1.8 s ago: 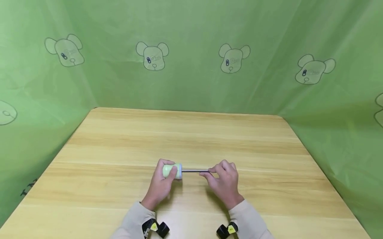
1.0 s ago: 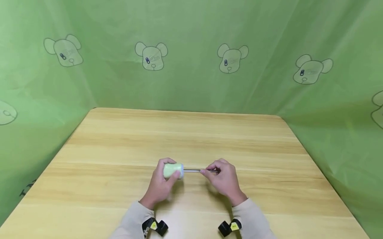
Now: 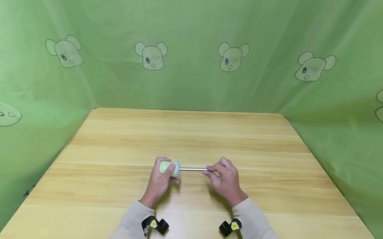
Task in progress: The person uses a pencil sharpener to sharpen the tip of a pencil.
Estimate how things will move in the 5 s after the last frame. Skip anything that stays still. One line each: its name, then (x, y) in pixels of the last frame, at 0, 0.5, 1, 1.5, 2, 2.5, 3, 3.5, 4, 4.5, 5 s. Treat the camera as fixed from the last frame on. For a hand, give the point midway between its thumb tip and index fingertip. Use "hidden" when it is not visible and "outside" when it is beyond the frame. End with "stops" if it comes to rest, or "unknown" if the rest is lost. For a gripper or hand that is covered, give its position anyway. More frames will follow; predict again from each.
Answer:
left hand: (183, 162) (188, 168) (185, 164) (183, 163) (189, 168) (185, 164) (184, 163) (185, 164) (184, 163) (188, 167) (186, 165)
right hand: (214, 170) (216, 175) (214, 167) (213, 170) (216, 175) (213, 169) (214, 173) (213, 169) (215, 171) (216, 178) (212, 173)

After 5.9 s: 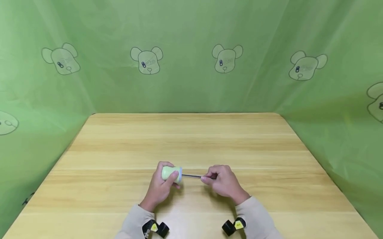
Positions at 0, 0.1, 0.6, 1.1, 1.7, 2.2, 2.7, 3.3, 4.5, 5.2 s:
right hand: (212, 178) (211, 175) (210, 172) (210, 175) (211, 172) (211, 183) (210, 172) (210, 180) (211, 182) (208, 172)

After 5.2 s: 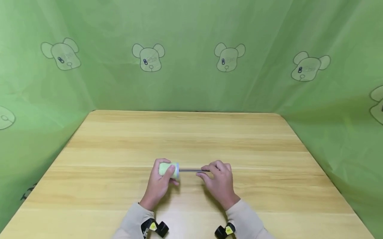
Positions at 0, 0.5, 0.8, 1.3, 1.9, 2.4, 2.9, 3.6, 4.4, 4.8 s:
dark glossy pencil: (196, 171) (198, 181) (198, 171) (196, 172) (198, 171) (196, 171) (198, 172) (197, 173) (193, 169) (196, 172)
right hand: (208, 171) (210, 182) (208, 171) (210, 172) (210, 171) (210, 173) (210, 173) (210, 175) (205, 171) (209, 172)

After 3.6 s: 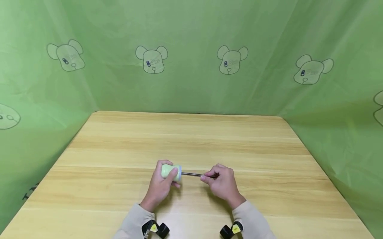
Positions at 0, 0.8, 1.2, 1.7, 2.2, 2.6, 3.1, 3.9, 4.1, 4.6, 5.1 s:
green and blue pencil sharpener: (171, 172) (168, 171) (173, 173) (179, 178) (171, 172) (171, 173) (173, 173) (175, 174) (172, 173) (174, 174) (183, 180)
dark glossy pencil: (199, 175) (195, 171) (198, 174) (201, 180) (197, 171) (196, 174) (198, 174) (199, 171) (196, 171) (197, 174) (204, 184)
left hand: (186, 167) (182, 163) (186, 166) (192, 171) (186, 165) (185, 165) (186, 166) (188, 168) (186, 166) (187, 167) (196, 175)

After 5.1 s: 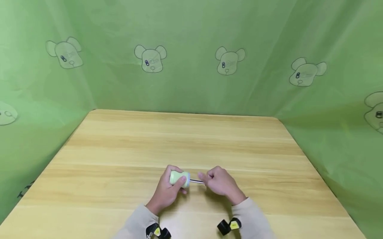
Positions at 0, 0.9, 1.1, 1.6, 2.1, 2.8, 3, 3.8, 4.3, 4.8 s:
green and blue pencil sharpener: (180, 179) (168, 171) (170, 172) (173, 174) (169, 171) stops
dark glossy pencil: (201, 182) (192, 171) (193, 172) (194, 176) (192, 170) (193, 173) (192, 175) (193, 175) (194, 174) (193, 172)
left hand: (193, 173) (181, 164) (183, 165) (186, 167) (182, 164) (184, 165) (185, 167) (185, 167) (185, 166) (183, 164)
right hand: (213, 179) (205, 171) (205, 172) (206, 177) (203, 172) (203, 175) (203, 178) (202, 177) (201, 175) (204, 172)

